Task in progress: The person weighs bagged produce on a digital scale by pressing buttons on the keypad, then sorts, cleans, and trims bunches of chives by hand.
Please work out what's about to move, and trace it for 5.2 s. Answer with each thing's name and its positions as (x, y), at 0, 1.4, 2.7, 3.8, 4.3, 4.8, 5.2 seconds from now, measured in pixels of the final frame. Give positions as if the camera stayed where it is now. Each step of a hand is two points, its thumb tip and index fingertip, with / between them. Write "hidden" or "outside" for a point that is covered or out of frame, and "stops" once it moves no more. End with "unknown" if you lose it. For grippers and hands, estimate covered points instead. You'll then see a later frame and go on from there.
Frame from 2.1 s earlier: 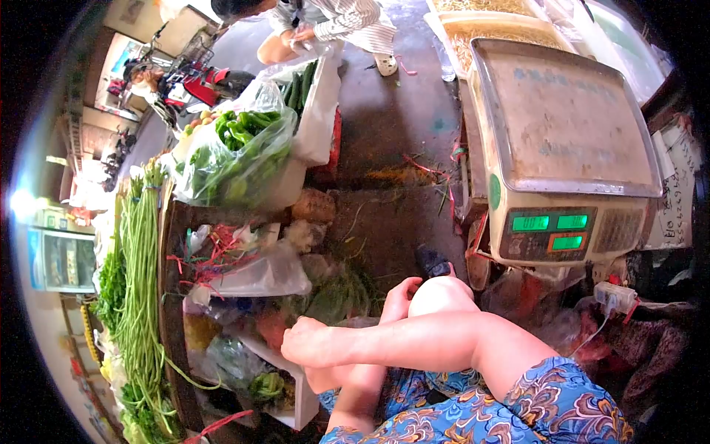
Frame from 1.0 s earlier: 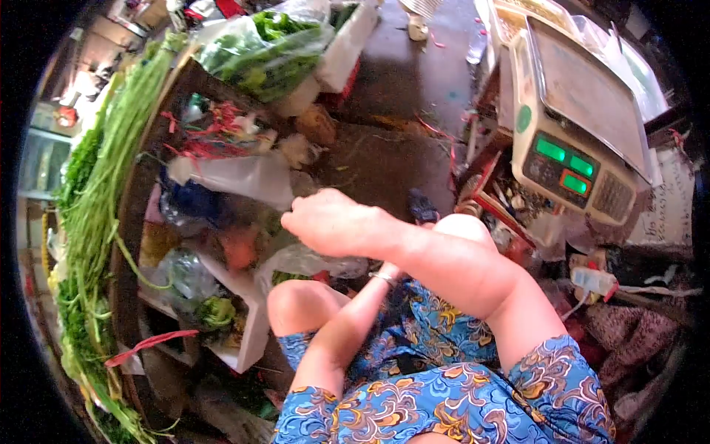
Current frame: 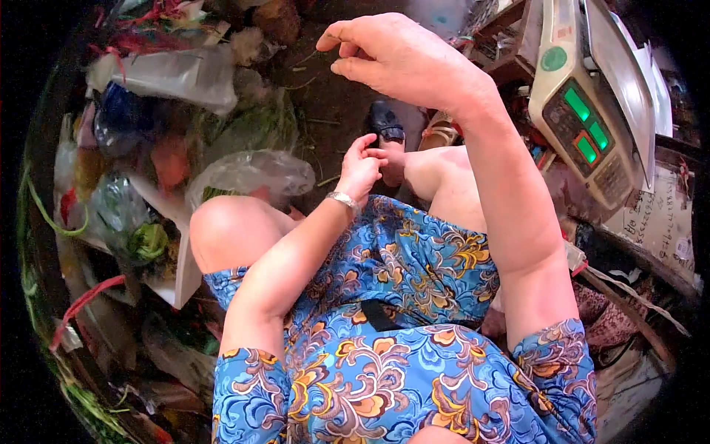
left hand: (379, 163)/(373, 137) (418, 216)/(419, 174) (413, 208)/(415, 181) (411, 197)/(412, 179) stops
right hand: (341, 63)/(333, 42) (341, 79)/(339, 65) (335, 91)/(326, 76) (318, 105)/(305, 88) (320, 102)/(314, 95) (319, 101)/(317, 94) (312, 108)/(307, 96)

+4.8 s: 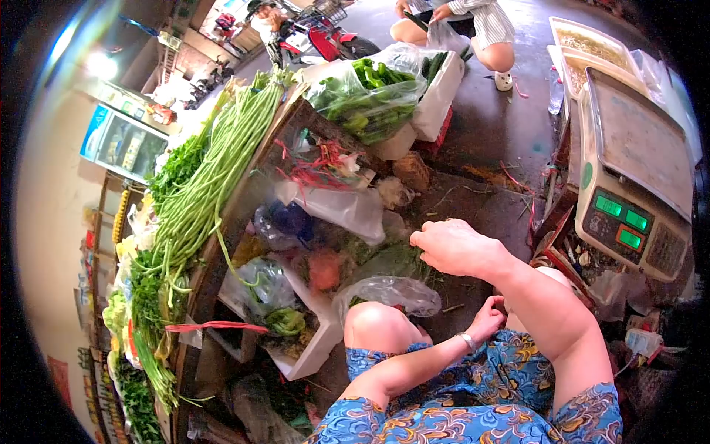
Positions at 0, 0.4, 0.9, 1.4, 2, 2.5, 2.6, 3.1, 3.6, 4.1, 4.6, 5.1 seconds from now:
left hand: (503, 317)/(505, 299) (505, 316)/(508, 299) (509, 311)/(507, 295) (514, 307)/(513, 301) (507, 310)/(510, 304) (504, 306)/(507, 304) (503, 304)/(507, 304) (506, 300)/(510, 303) (510, 303)/(510, 301) (510, 299)/(510, 301) (508, 300)/(505, 306) (501, 303)/(507, 304)
right hand: (430, 252)/(430, 248) (427, 255)/(425, 248) (428, 254)/(428, 251) (432, 255)/(429, 256) (435, 259)/(432, 258) (434, 261)/(430, 259) (434, 262)/(430, 259) (433, 263)/(427, 261) (428, 262)/(425, 260) (424, 263)/(422, 258) (421, 263)/(419, 256) (427, 262)/(426, 262)

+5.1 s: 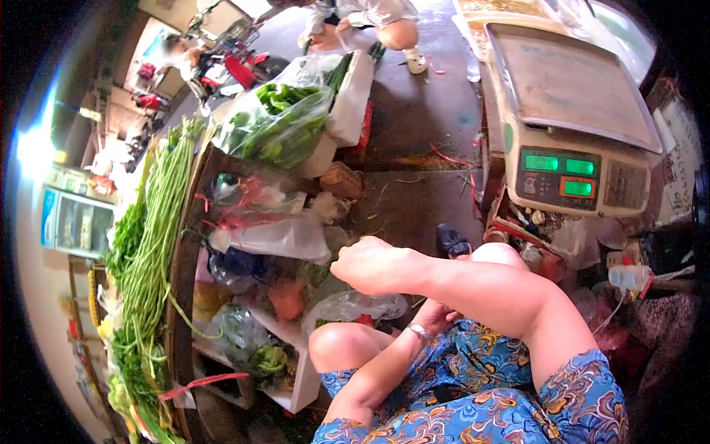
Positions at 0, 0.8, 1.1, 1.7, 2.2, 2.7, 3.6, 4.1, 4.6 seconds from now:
left hand: (455, 291)/(463, 290) (463, 274)/(470, 273) (462, 282)/(468, 281) (460, 286)/(465, 286) (458, 284)/(463, 285) (456, 286)/(461, 288) (459, 292)/(462, 297) (466, 301)/(468, 285) (454, 286)/(454, 272)
right hand: (358, 277)/(358, 276) (361, 282)/(360, 282) (362, 281)/(360, 283) (361, 283)/(359, 282) (361, 284)/(360, 283) (357, 279)/(357, 279) (361, 272)/(360, 271) (365, 258)/(360, 251) (364, 260)/(359, 252)

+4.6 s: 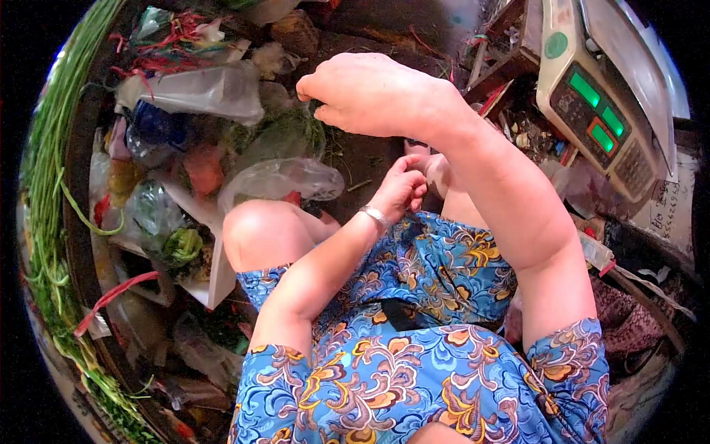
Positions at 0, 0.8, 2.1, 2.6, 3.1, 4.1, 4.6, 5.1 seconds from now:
left hand: (422, 178)/(423, 162) (440, 169)/(442, 178) (430, 171)/(444, 179) (429, 167)/(442, 176) (435, 160)/(448, 169) (426, 168)/(440, 176) (424, 174)/(436, 183) (300, 214)/(296, 204)
right hand: (329, 108)/(321, 97) (334, 121)/(327, 121) (323, 139)/(320, 138) (319, 140)/(317, 141) (315, 138)/(313, 138) (323, 139)/(322, 138) (325, 131)/(322, 127) (323, 89)/(319, 84)

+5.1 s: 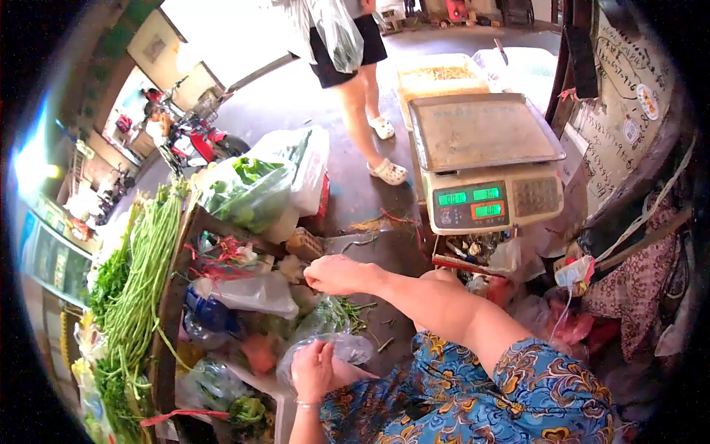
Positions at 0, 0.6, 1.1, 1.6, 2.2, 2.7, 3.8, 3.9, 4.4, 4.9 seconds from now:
left hand: (325, 350)/(323, 346) (308, 366)/(303, 360) (307, 371)/(301, 363) (337, 365)/(330, 354) (352, 352)/(357, 342) (338, 349)/(344, 342) (344, 337)/(352, 331) (341, 337)/(352, 333) (361, 312)/(367, 313) (392, 290)/(390, 287)
right hand: (316, 284)/(315, 282) (406, 263)/(404, 270) (425, 266)/(409, 269) (388, 325)/(367, 296) (351, 347)/(333, 321) (339, 339)/(324, 328) (366, 348)/(335, 315) (366, 349)/(335, 316) (392, 332)/(383, 282) (525, 245)/(534, 217)

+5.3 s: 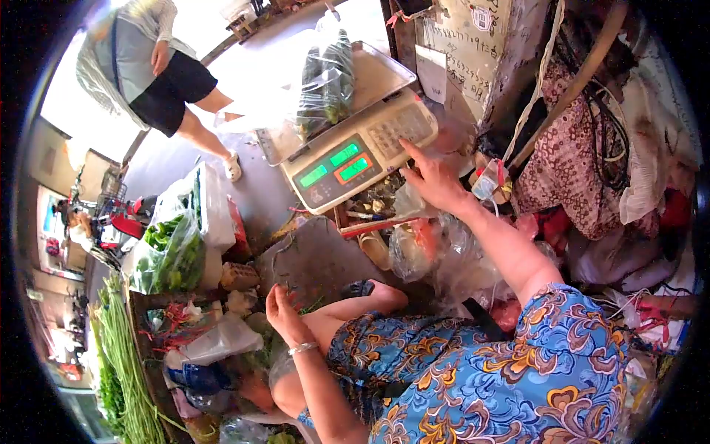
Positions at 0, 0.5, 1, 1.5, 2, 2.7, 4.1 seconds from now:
left hand: (279, 288)/(279, 284) (272, 293)/(272, 297) (266, 299)/(269, 305) (274, 295)/(258, 291) (263, 296)/(255, 289) (236, 312)/(228, 290) (310, 321)/(300, 310)
right hand: (404, 172)/(405, 141) (406, 168)/(405, 136) (404, 166)/(403, 136) (405, 166)/(404, 135) (397, 171)/(393, 141) (286, 273)/(279, 267) (365, 251)/(365, 246)

